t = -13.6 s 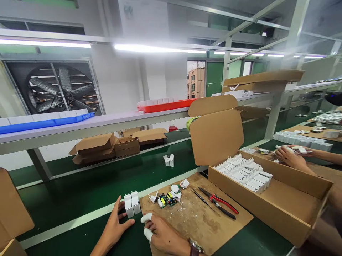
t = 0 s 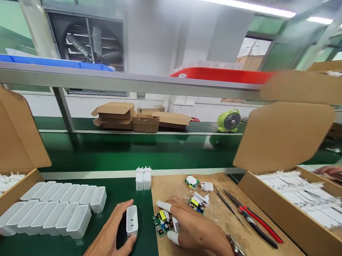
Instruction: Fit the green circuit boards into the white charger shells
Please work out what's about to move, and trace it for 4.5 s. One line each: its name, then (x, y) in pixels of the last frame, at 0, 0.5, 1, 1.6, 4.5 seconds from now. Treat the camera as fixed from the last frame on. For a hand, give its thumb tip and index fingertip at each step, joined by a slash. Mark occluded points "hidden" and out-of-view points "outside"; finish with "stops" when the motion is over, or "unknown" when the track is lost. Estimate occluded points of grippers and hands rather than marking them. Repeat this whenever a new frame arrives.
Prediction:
white charger shell: (132, 220) (132, 217) (130, 217) (135, 218) (143, 219)
green circuit board with white plug cap: (162, 221) (157, 207) (141, 216) (144, 217) (144, 213)
left hand: (128, 229)/(132, 201) (132, 233)/(131, 197) (128, 226)/(132, 197) (128, 226)/(136, 198) (124, 203)/(123, 191)
right hand: (172, 235)/(159, 210) (165, 216)/(162, 196) (153, 225)/(144, 203) (155, 228)/(145, 200) (144, 232)/(135, 219)

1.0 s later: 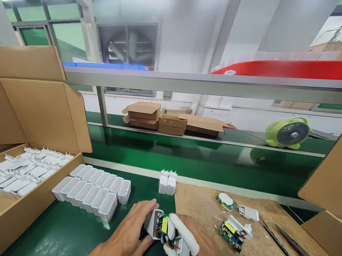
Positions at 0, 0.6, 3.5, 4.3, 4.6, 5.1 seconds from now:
white charger shell: (153, 223) (157, 226) (164, 229) (165, 226) (163, 228) (164, 229)
green circuit board with white plug cap: (165, 227) (168, 229) (167, 223) (165, 218) (164, 221) (161, 221)
left hand: (149, 231)/(156, 202) (149, 231)/(160, 204) (148, 207)/(147, 192) (160, 244)/(167, 218) (159, 232)/(158, 218) (160, 236)/(157, 218)
right hand: (176, 241)/(168, 213) (178, 246)/(171, 210) (165, 245)/(157, 227) (177, 249)/(162, 235) (173, 244)/(163, 224) (173, 242)/(164, 221)

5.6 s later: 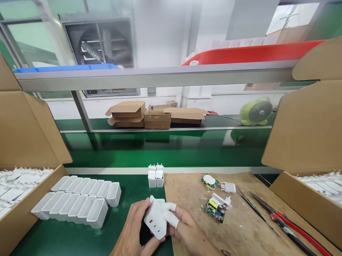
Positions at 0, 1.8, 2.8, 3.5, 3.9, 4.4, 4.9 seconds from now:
white charger shell: (157, 221) (145, 179) stops
green circuit board with white plug cap: (156, 206) (145, 173) stops
white charger shell: (113, 193) (113, 193) (149, 217) (147, 213) (147, 213) (149, 214) (148, 216)
green circuit board with white plug cap: (215, 209) (215, 209) hidden (166, 204) (157, 213) stops
left hand: (155, 232)/(148, 199) (129, 178)/(131, 170) (149, 230)/(148, 227) (146, 229)/(144, 192) (145, 221)/(143, 191) (142, 221)/(144, 193) (143, 221)/(145, 194)

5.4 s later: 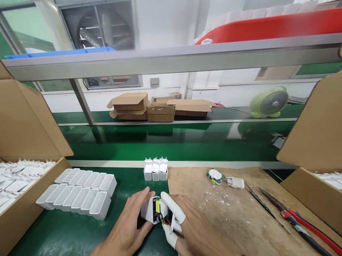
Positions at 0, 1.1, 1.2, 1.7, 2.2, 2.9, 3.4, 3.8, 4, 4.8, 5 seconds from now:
white charger shell: (151, 210) (157, 211) (154, 210) (153, 213) (157, 212) (156, 205) (161, 209) (160, 208) (160, 208) (161, 205) (160, 208)
green circuit board with white plug cap: (158, 210) (155, 210) (152, 210) (150, 210) (156, 205) (160, 200) (154, 203) (153, 201) (158, 202) (160, 200) (157, 201)
left hand: (149, 216)/(147, 189) (148, 218)/(152, 193) (147, 214)/(152, 190) (149, 209)/(150, 183) (152, 203)/(157, 187) (142, 202)/(148, 185) (149, 213)/(150, 195) (146, 207)/(148, 196) (150, 210)/(159, 202) (151, 217)/(157, 198) (158, 222)/(155, 196)
right hand: (178, 229)/(159, 201) (169, 213)/(162, 197) (166, 216)/(157, 203) (164, 220)/(151, 211) (168, 223)/(153, 206) (167, 214)/(153, 203) (167, 216)/(158, 200) (167, 220)/(157, 202) (174, 226)/(157, 205) (171, 218)/(155, 205) (167, 216)/(161, 197)

